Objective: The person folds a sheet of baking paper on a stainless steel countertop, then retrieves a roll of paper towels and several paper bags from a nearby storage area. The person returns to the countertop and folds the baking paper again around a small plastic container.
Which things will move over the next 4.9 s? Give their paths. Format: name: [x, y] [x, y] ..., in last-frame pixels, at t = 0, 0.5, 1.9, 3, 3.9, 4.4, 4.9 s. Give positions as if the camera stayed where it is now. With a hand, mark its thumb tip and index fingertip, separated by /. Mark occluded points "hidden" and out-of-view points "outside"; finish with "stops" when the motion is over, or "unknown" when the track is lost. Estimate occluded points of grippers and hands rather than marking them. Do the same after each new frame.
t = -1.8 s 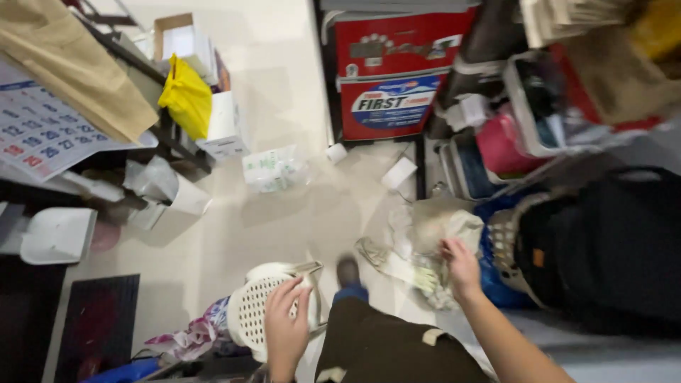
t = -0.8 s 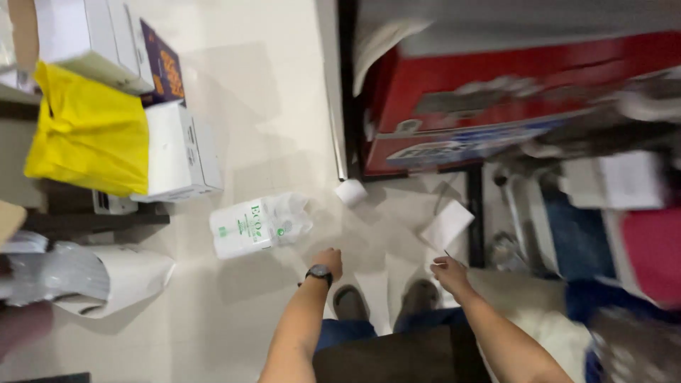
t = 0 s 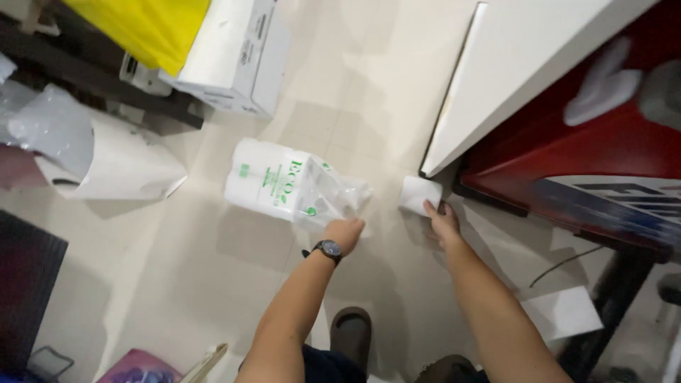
Eco plastic pack of toilet rolls: [293, 187] [370, 219] [369, 264] [370, 257] [368, 249] [383, 238] [370, 241]
white toilet paper roll: [420, 196] [455, 236] [399, 233] [390, 203] [375, 226] [370, 224] [374, 251]
left hand: [352, 231]/[355, 231] [345, 238]/[344, 240] [355, 215]/[365, 193] [354, 225]/[354, 212] [336, 243]/[338, 238] [351, 276]/[352, 266] [351, 289]/[355, 267]
right hand: [424, 199]/[442, 203] [472, 237]/[473, 239] [381, 260]/[411, 257] [371, 227]/[395, 215] [371, 258]/[389, 244] [359, 255]/[354, 236] [370, 272]/[406, 223]

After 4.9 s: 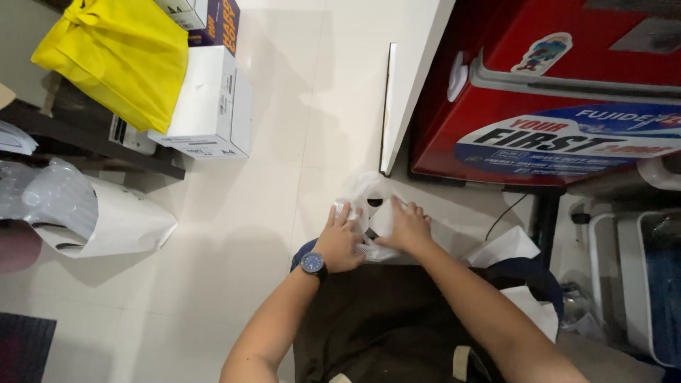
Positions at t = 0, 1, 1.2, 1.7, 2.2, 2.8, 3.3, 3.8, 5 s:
Eco plastic pack of toilet rolls: [370, 216] [378, 231] [379, 231] [379, 231] [388, 228] hidden hidden hidden hidden
white toilet paper roll: [375, 226] [383, 244] [384, 245] [378, 255] hidden hidden hidden hidden hidden
white wrapped pack of paper towels: [502, 249] [502, 249] [502, 249] [502, 249] [505, 252] [507, 241] outside hidden hidden
left hand: [364, 258]/[362, 242] [368, 261]/[366, 258] [366, 267]/[368, 262] [371, 269]/[376, 271] [416, 283]/[386, 234] unknown
right hand: [376, 242]/[393, 197] [376, 253]/[392, 231] [385, 250]/[403, 237] [375, 277]/[374, 272] [510, 253]/[523, 260] [491, 244]/[493, 251] outside unknown

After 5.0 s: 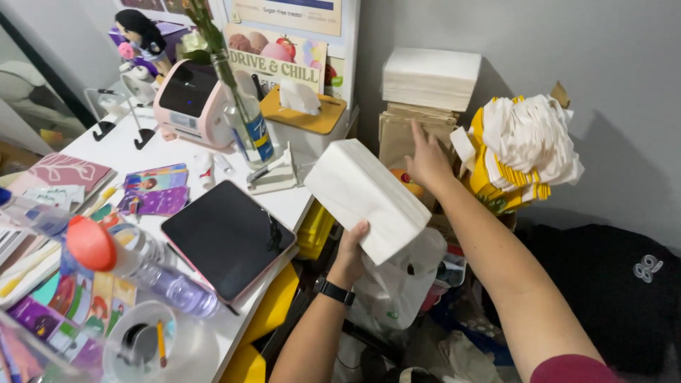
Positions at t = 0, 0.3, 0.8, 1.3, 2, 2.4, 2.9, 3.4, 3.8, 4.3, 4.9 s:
Eco plastic pack of toilet rolls: [396, 279] [394, 251] [393, 258] [398, 290] [399, 315] [393, 352] outside outside [407, 374] [405, 303] [488, 316]
white wrapped pack of paper towels: [367, 200] [381, 163] [382, 173] [403, 203] [387, 233] [400, 266] [405, 330] [403, 313] [426, 296] [481, 271] [470, 280]
tied bundle of yellow bags with white handles: [513, 154] [513, 154] [513, 154] [508, 169] [450, 160] [453, 156] [479, 145] [488, 125] [523, 134] [623, 237] outside
bunch of brown paper bags with colorful labels: [406, 160] [415, 143] [391, 216] stops
left hand: [372, 208]/[374, 197] [390, 176]/[391, 183] [378, 203]/[384, 186] [388, 238]/[390, 218] [371, 264]/[371, 239] [384, 298]/[382, 268] [395, 356]/[392, 323] [394, 341]/[389, 309] [407, 326]/[399, 296] [448, 307]/[438, 279] [439, 320]/[429, 297]
right hand: [406, 159]/[413, 121] [414, 137]/[408, 131] [521, 223]/[523, 200] [512, 198]/[540, 166] [473, 215]/[479, 188] [458, 215]/[492, 177] [454, 189]/[492, 180] [467, 176]/[483, 166] [507, 171]/[515, 176] unknown

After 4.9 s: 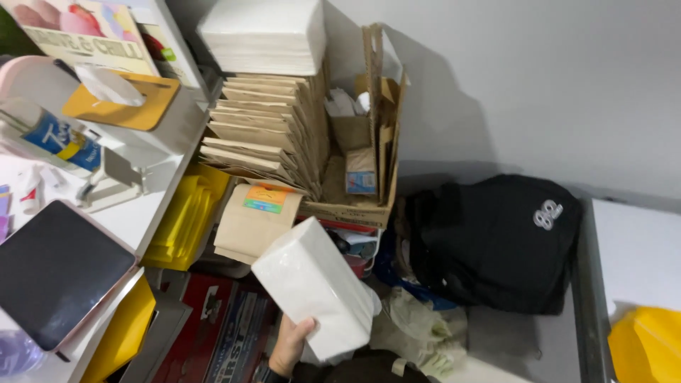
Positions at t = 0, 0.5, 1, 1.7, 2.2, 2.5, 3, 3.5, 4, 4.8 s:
Eco plastic pack of toilet rolls: [370, 303] [271, 334] [264, 314] [370, 307] [372, 306] [265, 298] [253, 299] [364, 293] [305, 290] [350, 278]
white wrapped pack of paper towels: [313, 288] [310, 298] [303, 284] [316, 271] [318, 282] [311, 283] [296, 275] [317, 271] [349, 257] [350, 155]
tied bundle of yellow bags with white handles: [647, 346] [622, 342] stops
flat brown cardboard pieces: [381, 106] [386, 98] [548, 137] [626, 262] stops
small clear packet with blue label: [361, 172] [361, 172] [361, 172] [361, 172] [361, 172] [361, 161] [359, 146] [662, 317] outside hidden
left hand: [314, 318]/[315, 291] [316, 333]/[310, 303] [305, 320]/[303, 296] [326, 308]/[326, 281] [318, 317]/[314, 289] [311, 317]/[310, 288] [296, 307]/[298, 281] [310, 304]/[313, 281] [342, 288]/[343, 266] [341, 224]/[334, 210]
right hand: [597, 315]/[604, 309] [365, 135]/[406, 114] [579, 154]/[617, 167] outside [379, 168]/[384, 151] [344, 173]/[378, 140] [360, 156]/[379, 120] [630, 311]/outside [539, 283]/[562, 282] [350, 145]/[371, 147]

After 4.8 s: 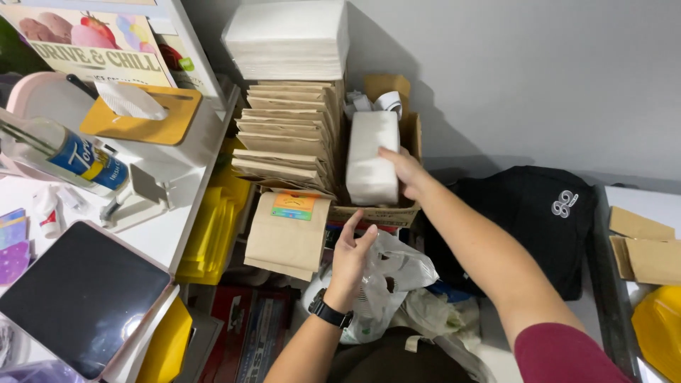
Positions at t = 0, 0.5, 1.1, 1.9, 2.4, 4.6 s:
Eco plastic pack of toilet rolls: [383, 282] [379, 283] [374, 290] [362, 296] [328, 268] hidden
white wrapped pack of paper towels: [373, 157] [363, 170] [392, 167] stops
white wrapped pack of paper towels: [285, 40] [285, 40] [285, 40] [287, 45] [375, 33] [362, 169]
bunch of brown paper bags with colorful labels: [287, 232] [287, 232] [287, 232] [287, 232] [274, 210] hidden
left hand: [371, 228]/[358, 214] [372, 238]/[379, 233] [368, 239]/[377, 239] [350, 257]/[345, 251] [307, 230]/[303, 227] unknown
right hand: [371, 147]/[388, 148] [362, 177]/[377, 178] [377, 174]/[394, 138] [294, 76]/outside [393, 40]/outside outside

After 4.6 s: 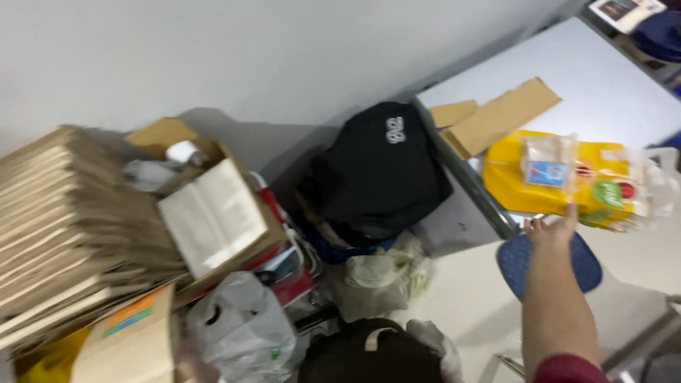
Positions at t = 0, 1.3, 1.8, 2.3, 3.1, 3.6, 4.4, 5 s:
Eco plastic pack of toilet rolls: hidden [245, 334] [247, 329] [247, 327] [240, 338] [223, 349] [228, 355] [239, 338]
tied bundle of yellow bags with white handles: [575, 181] [594, 171] [571, 156] [537, 134] [159, 150] [162, 158] [175, 158] [151, 167]
bunch of brown paper bags with colorful labels: hidden [119, 352] [120, 348] [139, 349] [149, 340] [116, 347] [107, 341] [125, 360]
right hand: [571, 200]/[553, 219] [629, 169]/[653, 173] unknown

